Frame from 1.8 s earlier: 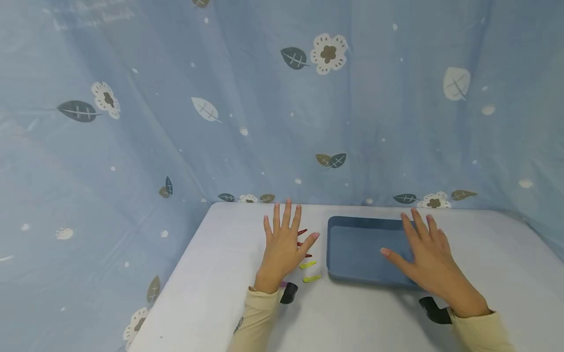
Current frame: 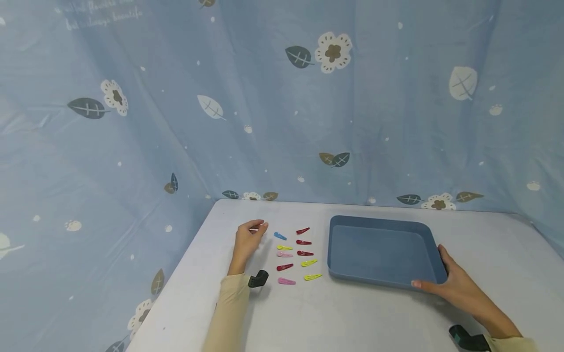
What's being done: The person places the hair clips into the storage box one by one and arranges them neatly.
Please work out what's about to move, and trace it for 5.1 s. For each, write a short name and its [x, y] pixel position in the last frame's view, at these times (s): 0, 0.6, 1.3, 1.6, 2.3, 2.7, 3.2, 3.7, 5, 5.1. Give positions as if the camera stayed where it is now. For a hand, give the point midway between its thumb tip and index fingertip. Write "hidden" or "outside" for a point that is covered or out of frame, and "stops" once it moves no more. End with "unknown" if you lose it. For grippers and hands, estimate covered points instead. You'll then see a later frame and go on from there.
blue hair clip: [280, 236] [280, 236] [281, 237] [280, 236] [278, 239] [281, 233] [289, 229] [299, 224] [339, 217] [341, 217]
left hand: [263, 225] [269, 233] [273, 236] [271, 236] [270, 237] [271, 234] [279, 227] [289, 223] [330, 216] [332, 216]

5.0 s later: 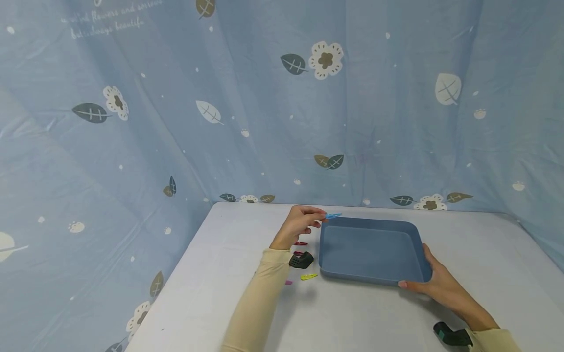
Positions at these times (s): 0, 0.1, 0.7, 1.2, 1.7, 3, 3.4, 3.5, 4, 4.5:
blue hair clip: [333, 216] [335, 216] [350, 218] [361, 221] [369, 223] [382, 233] [383, 236] [383, 237] [385, 242] [384, 243]
left hand: [325, 216] [327, 216] [342, 217] [354, 220] [363, 223] [376, 233] [377, 237] [378, 239] stops

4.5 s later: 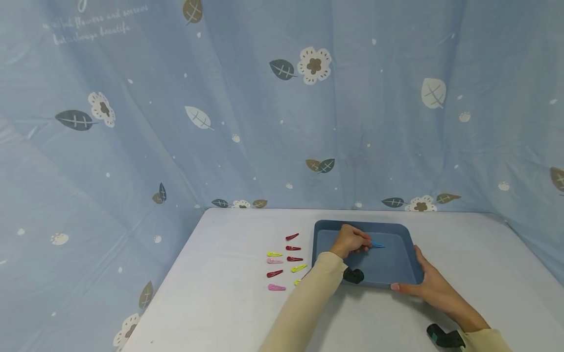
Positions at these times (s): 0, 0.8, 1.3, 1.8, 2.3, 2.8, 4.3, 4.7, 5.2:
left hand: [372, 244] [372, 244] [371, 244] [363, 235] [341, 221] [310, 215] [264, 229] [263, 236] [263, 243]

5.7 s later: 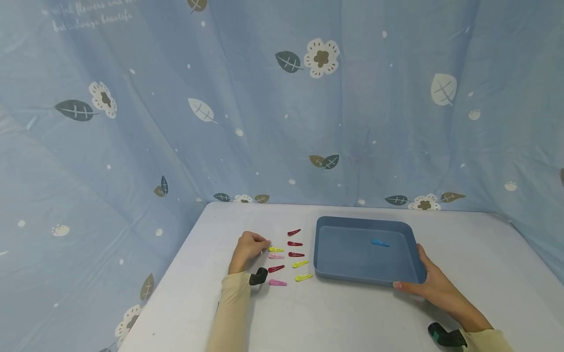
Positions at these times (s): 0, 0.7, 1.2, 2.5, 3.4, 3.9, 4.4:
yellow hair clip: [275, 249] [276, 249] [276, 250] [282, 239] [298, 235] [313, 233] [328, 232]
left hand: [265, 246] [267, 252] [266, 250] [273, 239] [291, 237] [304, 234] [320, 233]

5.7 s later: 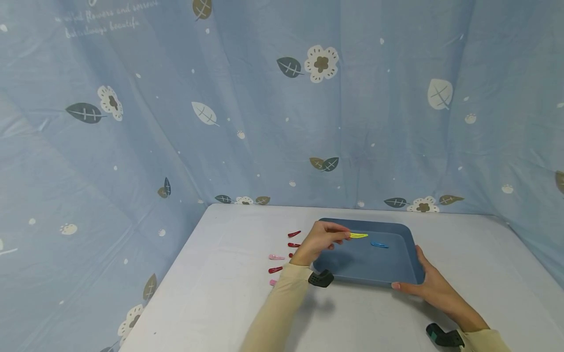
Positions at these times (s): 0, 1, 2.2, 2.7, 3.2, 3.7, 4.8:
yellow hair clip: [358, 236] [375, 242] [380, 250] stops
left hand: [350, 236] [368, 242] [374, 250] [374, 251] [373, 252] [374, 252] [368, 244]

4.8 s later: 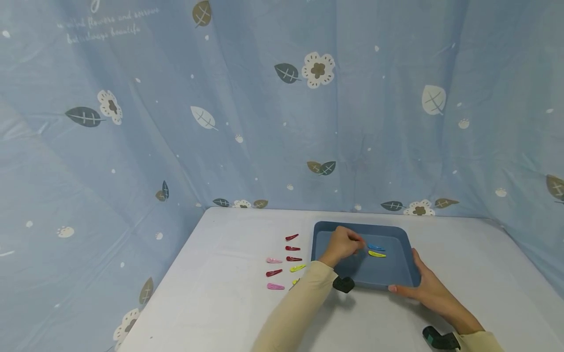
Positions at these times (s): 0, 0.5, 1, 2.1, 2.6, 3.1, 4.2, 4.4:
left hand: [365, 247] [339, 230] [307, 222] [282, 228] [282, 237] [285, 239] stops

